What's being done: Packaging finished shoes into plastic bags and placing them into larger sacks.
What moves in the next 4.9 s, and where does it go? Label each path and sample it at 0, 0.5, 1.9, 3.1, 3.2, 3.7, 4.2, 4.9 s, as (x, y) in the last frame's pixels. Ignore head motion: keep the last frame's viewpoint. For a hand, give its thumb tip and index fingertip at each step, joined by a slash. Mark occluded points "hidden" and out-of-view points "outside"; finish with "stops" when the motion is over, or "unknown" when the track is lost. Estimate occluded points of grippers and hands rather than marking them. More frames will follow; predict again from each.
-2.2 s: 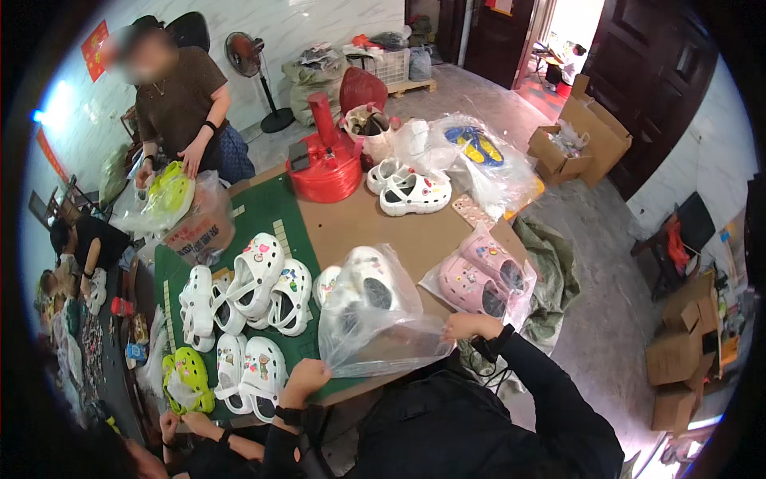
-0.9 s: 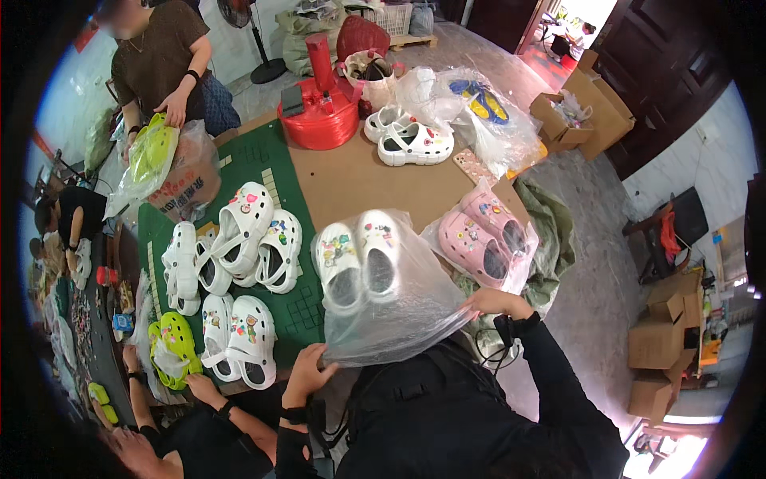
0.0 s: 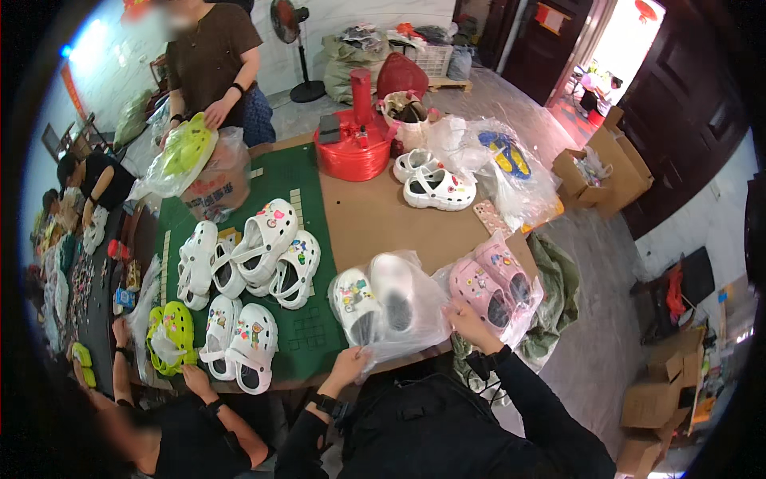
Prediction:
pair of white clogs with charms: (375, 301) (374, 301) (370, 334) (576, 387) (574, 382) (562, 385) (532, 377) (494, 386)
clear plastic bag: (385, 313) (385, 312) (380, 345) (573, 398) (572, 392) (561, 396) (534, 395) (502, 381)
green woven sack: (545, 299) (545, 299) (545, 299) (530, 334) (525, 330) (529, 333) (543, 326) (555, 331)
left hand: (365, 355)/(366, 356) (367, 353)/(363, 338) (348, 396)/(350, 391) (452, 380)/(443, 372) (450, 373)/(445, 370) (451, 381)/(447, 380) (471, 395)/(469, 391) (472, 419)/(492, 422)
right hand: (442, 313)/(444, 313) (377, 332)/(395, 316) (381, 348)/(390, 346) (564, 407)/(560, 402) (562, 402)/(558, 398) (554, 405)/(547, 403) (536, 392)/(531, 390) (493, 382)/(489, 381)

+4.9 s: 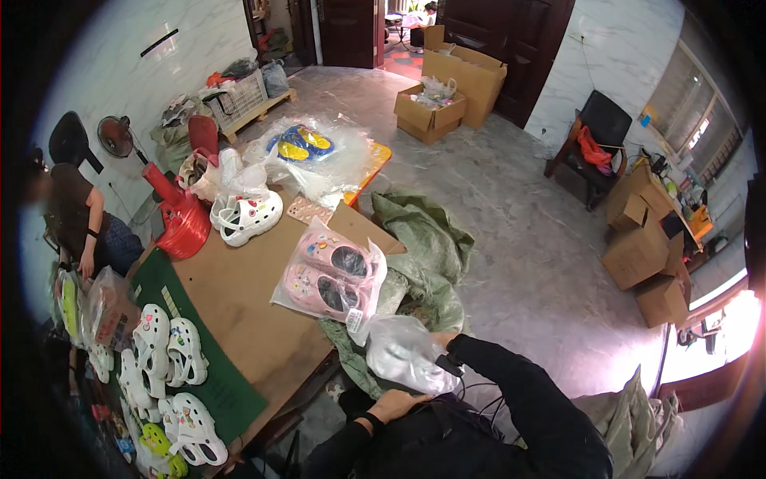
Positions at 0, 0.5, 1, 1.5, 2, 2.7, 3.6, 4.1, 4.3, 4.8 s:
pair of white clogs with charms: (407, 362) (406, 341) (404, 342) (404, 326) (397, 335) (397, 335) hidden hidden hidden hidden
clear plastic bag: (407, 354) (399, 355) (397, 360) (395, 346) (395, 341) (395, 341) hidden hidden hidden hidden
green woven sack: (415, 281) (419, 282) (421, 281) (419, 283) (424, 283) (419, 285) (422, 254) stops
left hand: (409, 403)/(433, 395) (415, 401)/(440, 391) (413, 400)/(433, 392) (411, 401)/(426, 393) (402, 389)/(417, 374) (371, 376)/(374, 371) (178, 378)/(164, 380) (174, 387)/(160, 381) stops
right hand: (413, 355)/(411, 355) (412, 345)/(414, 343) (401, 349)/(410, 350) (398, 339)/(410, 339) (434, 352)/(430, 343) (436, 327)/(440, 323) (287, 387)/(293, 381) (287, 384)/(295, 380) (282, 383)/(288, 380) (183, 341)/(200, 344)

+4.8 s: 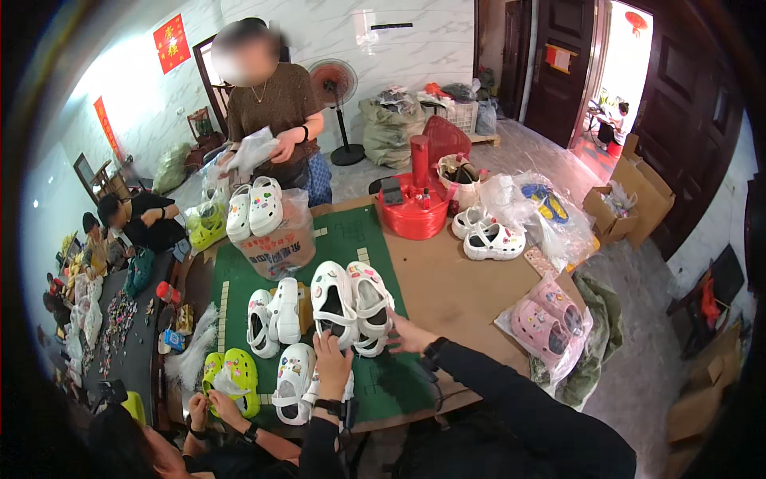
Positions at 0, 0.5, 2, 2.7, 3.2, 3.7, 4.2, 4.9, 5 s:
pair of white clogs with pink heart charm: (351, 305) (399, 311) (462, 331) (461, 334) (481, 329) stops
clear plastic bag: hidden hidden hidden (470, 350) (509, 284) (444, 343) (423, 333) (460, 372) (459, 375)
left hand: (348, 350)/(335, 339) (397, 357)/(384, 345) (465, 387)/(471, 369) (463, 381)/(465, 369) (456, 351)/(453, 332) (426, 349)/(421, 340) (405, 350)/(390, 347) (441, 367)/(462, 350) (446, 371)/(468, 354)
right hand: (388, 312)/(389, 322) (416, 329)/(410, 339) (460, 356)/(463, 352) (483, 351)/(485, 354) (491, 320)/(491, 310) (463, 370)/(459, 373) (468, 350)/(461, 344) (466, 342)/(468, 315) (468, 348)/(458, 333)

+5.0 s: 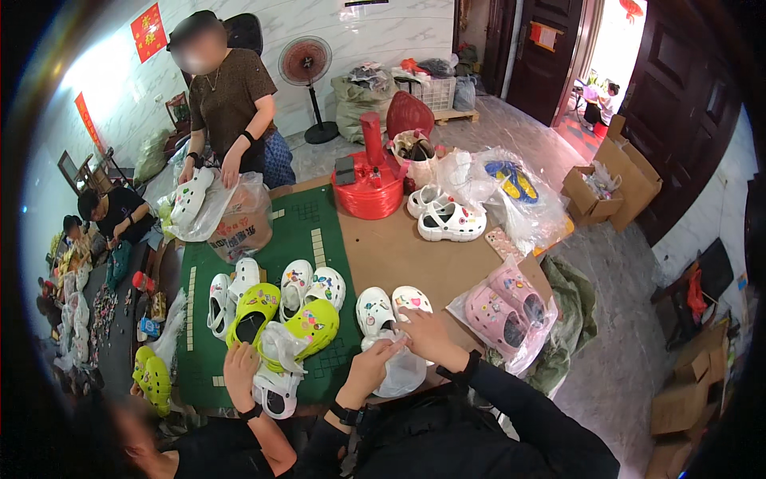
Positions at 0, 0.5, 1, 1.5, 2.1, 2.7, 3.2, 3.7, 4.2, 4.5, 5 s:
pair of white clogs with pink heart charm: (395, 319) (395, 319) (395, 319) (395, 319) (395, 319) (402, 326) (398, 327) (439, 310) (455, 322) (432, 363) (420, 364)
clear plastic bag: (396, 364) (386, 326) (369, 234) (383, 302) (366, 281) (361, 289) (365, 292) (369, 289) (384, 288) (391, 291) (394, 296)
left hand: (383, 359)/(404, 343) (335, 344)/(334, 338) (285, 306)/(273, 287) (325, 311)/(326, 299) (350, 339)/(342, 322) (331, 319)/(329, 306) (349, 335)/(347, 333) (348, 341)/(348, 343) (383, 336)/(377, 341) (377, 334)/(380, 341) (374, 346)/(378, 339)
right hand: (409, 335)/(397, 319) (439, 296)/(445, 285) (456, 235)/(468, 210) (449, 260)/(442, 245) (425, 340)/(428, 327) (396, 348)/(393, 330) (383, 339)/(387, 327) (436, 315)/(433, 310) (472, 334)/(463, 326) (445, 363)/(438, 357) (441, 360)/(428, 355)

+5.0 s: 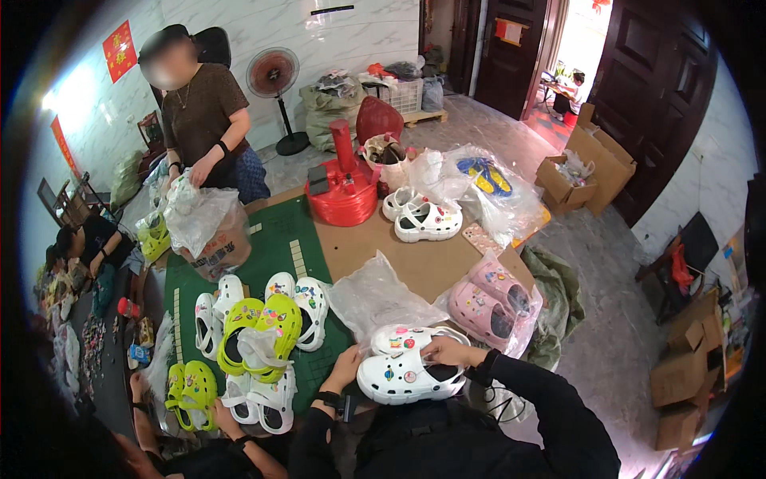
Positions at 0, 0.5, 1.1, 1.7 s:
pair of white clogs with pink heart charm: (410, 364) (416, 350) (414, 348) (396, 355)
left hand: (363, 353)/(366, 345) (360, 360)/(362, 342) (370, 360)/(369, 350) (356, 372)/(354, 367)
right hand: (431, 359)/(418, 356) (432, 353)/(422, 345) (423, 351)/(415, 342) (403, 379)/(390, 369)

